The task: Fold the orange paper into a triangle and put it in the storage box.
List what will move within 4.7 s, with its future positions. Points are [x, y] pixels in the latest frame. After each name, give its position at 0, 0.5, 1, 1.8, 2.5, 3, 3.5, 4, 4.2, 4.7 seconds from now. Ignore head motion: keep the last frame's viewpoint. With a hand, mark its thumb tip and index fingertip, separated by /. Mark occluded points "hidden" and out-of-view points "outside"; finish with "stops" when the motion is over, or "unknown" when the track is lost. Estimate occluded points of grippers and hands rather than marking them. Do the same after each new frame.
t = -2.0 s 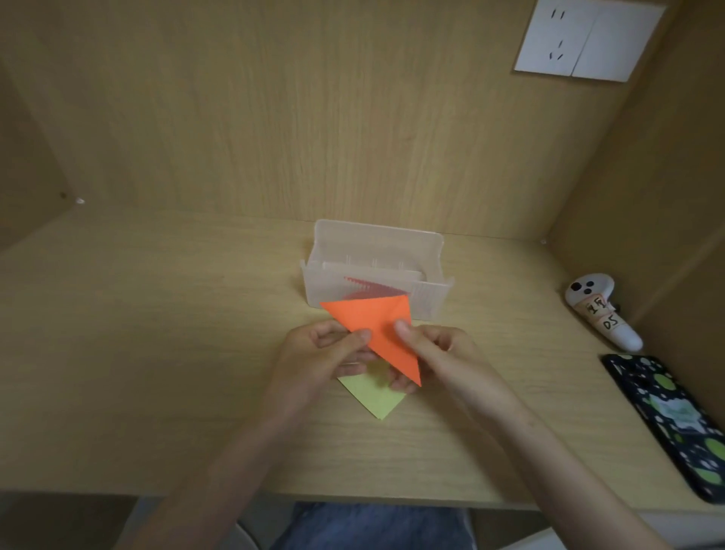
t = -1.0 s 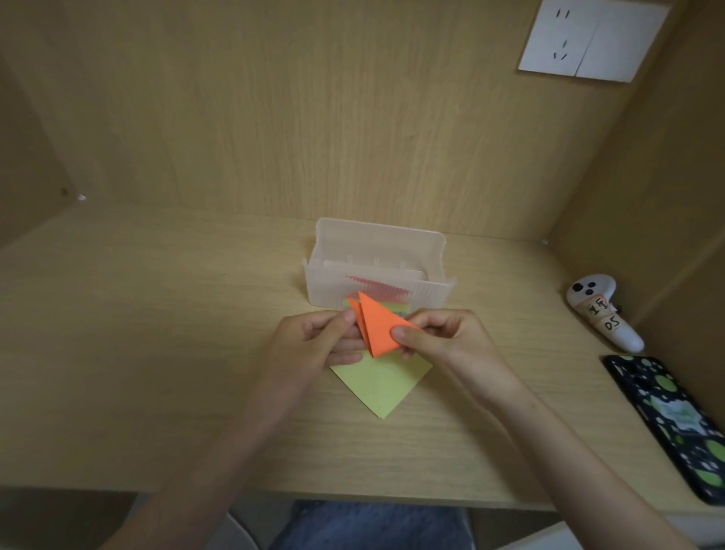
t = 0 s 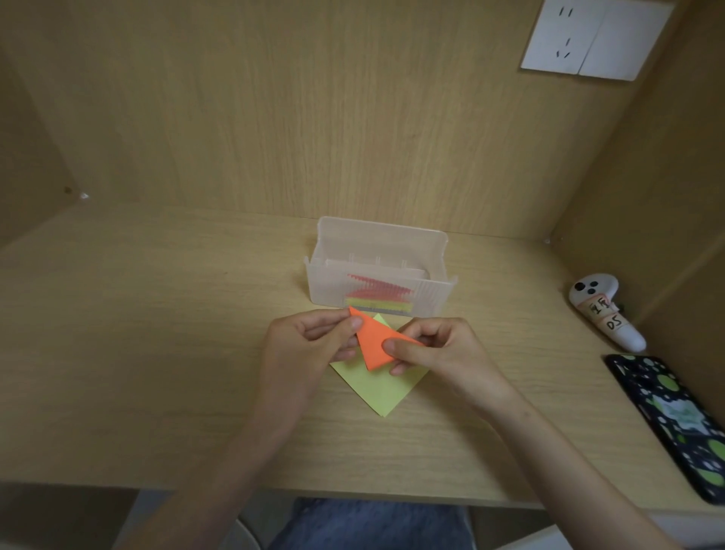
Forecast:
orange paper: [377, 339] [376, 341] [378, 340] [384, 331] [386, 340] [384, 342] [379, 344] [354, 342] [372, 348] [376, 343]
left hand: [362, 319]/[357, 310] [361, 318]/[358, 315] [360, 316]/[360, 316] [383, 357]/[374, 344] [381, 368]/[374, 355] [379, 372]/[373, 361] [378, 374]/[367, 365] [348, 365]/[341, 356] [362, 373]/[357, 364] [375, 369]/[367, 352]
right hand: [385, 346]/[389, 353] [387, 340]/[386, 336] [387, 339]/[388, 335] [395, 329]/[396, 330] [379, 375]/[382, 375] [389, 370]/[390, 377] [404, 362]/[408, 369] [437, 345]/[436, 352] [401, 354]/[397, 355] [376, 368]/[381, 365]

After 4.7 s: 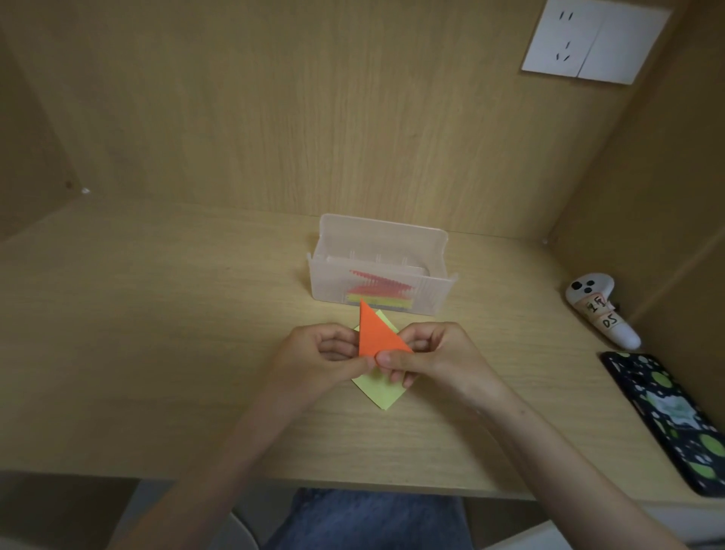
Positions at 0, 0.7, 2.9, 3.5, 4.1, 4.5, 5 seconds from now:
orange paper: [378, 337] [392, 315] [381, 290] [382, 290] [381, 291] [385, 285] [386, 284]
left hand: [377, 363]/[370, 345] [371, 340]/[368, 330] [359, 279]/[366, 279] [366, 285]/[379, 282] [368, 284]/[377, 283] [379, 246]/[381, 249] [375, 237]/[379, 241]
right hand: [378, 361]/[383, 359] [386, 339]/[389, 338] [402, 282]/[394, 281] [393, 290]/[388, 284] [393, 292]/[388, 287] [390, 275]/[389, 274] [404, 258]/[404, 263]

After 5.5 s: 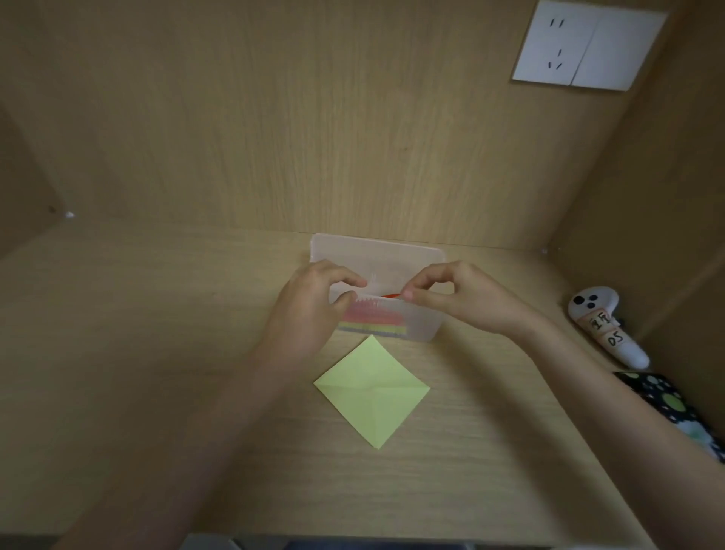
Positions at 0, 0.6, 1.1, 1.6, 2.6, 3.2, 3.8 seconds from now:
orange paper: [377, 308] [377, 308] [350, 282] [341, 282] [345, 291] [364, 307] [371, 307]
translucent plastic storage box: [375, 287] [371, 288] [362, 275] [361, 279] [364, 277] stops
stack of folded orange and yellow paper triangles: [372, 321] [372, 321] [372, 321] [338, 292] [347, 305] [364, 319] [368, 321]
left hand: [353, 290]/[366, 282] [344, 324]/[346, 308] [343, 269]/[320, 260] [325, 261]/[337, 251] [328, 261]/[343, 245] [329, 258]/[346, 256] [351, 257]/[357, 243]
right hand: [404, 295]/[403, 300] [425, 310]/[426, 304] [359, 287]/[360, 304] [343, 267]/[361, 276] [354, 302]/[348, 285] [375, 317]/[347, 304] [357, 295]/[342, 301]

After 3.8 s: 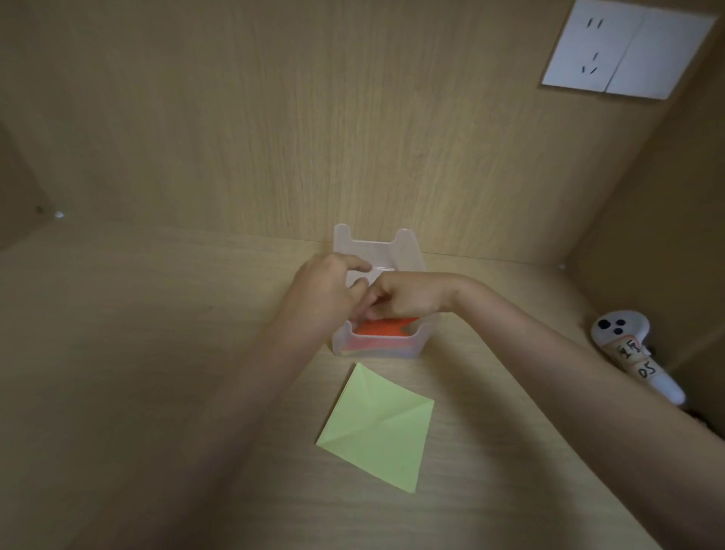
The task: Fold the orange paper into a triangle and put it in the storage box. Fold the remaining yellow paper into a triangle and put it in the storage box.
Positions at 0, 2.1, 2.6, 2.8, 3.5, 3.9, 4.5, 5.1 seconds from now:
orange paper: [382, 329] hidden hidden [377, 333] [387, 350] stops
yellow paper: [378, 425] [378, 425] [378, 425] [378, 425] [378, 425] [376, 424] [378, 433] [388, 399]
stack of folded orange and yellow paper triangles: [377, 342] hidden hidden [378, 346] [375, 381] stops

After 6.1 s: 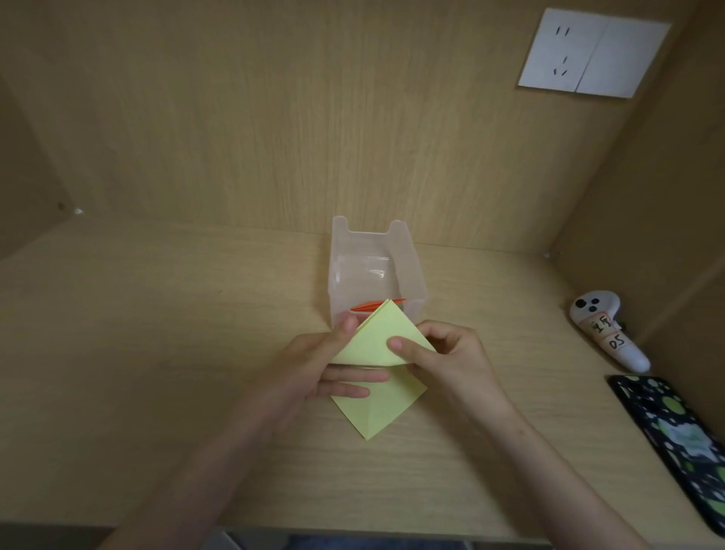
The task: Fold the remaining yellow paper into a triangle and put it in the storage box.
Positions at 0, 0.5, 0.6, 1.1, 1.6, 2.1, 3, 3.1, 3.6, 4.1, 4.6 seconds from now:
yellow paper: [383, 340] [380, 342] [380, 343] [379, 347] [377, 350] [375, 351] [362, 350] [358, 350] [369, 354] [380, 364] [389, 361]
left hand: [363, 317]/[384, 321] [373, 352]/[378, 337] [373, 353]/[378, 338] [373, 360]/[379, 343] [384, 376]/[381, 358] [377, 381]/[375, 358] [365, 378]/[361, 362] [357, 374]/[355, 363] [373, 387]/[370, 371] [362, 393]/[358, 381] [329, 372]/[326, 360]
right hand: [388, 343]/[397, 355] [394, 335]/[395, 335] [394, 334]/[393, 337] [393, 338]/[397, 343] [389, 341]/[397, 347] [381, 381]/[383, 385] [419, 376]/[418, 379] [428, 367]/[427, 371] [373, 382]/[376, 385] [386, 389]/[388, 394] [396, 386]/[397, 391]

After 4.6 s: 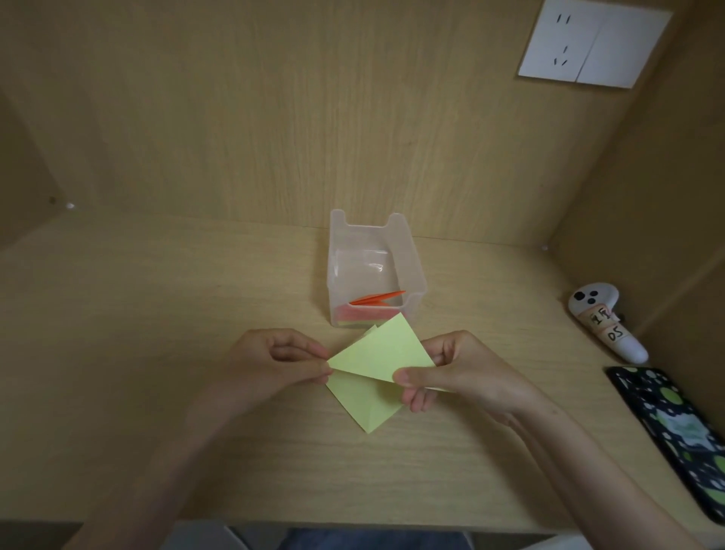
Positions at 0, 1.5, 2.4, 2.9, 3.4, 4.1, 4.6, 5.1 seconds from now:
yellow paper: [389, 355] [372, 339] [369, 349] [370, 354] stops
left hand: [329, 367]/[325, 354] [366, 354]/[369, 346] [350, 333]/[349, 321] [349, 336]/[352, 323] [375, 374]/[366, 360] [368, 376]/[359, 365] [372, 395]/[362, 376] [374, 394]/[362, 377]
right hand: [396, 380]/[398, 385] [382, 355]/[377, 359] [371, 352]/[379, 364] [376, 349]/[377, 346] [381, 347]/[383, 345] [371, 384]/[371, 388] [375, 393]/[370, 392] [393, 379]/[394, 381]

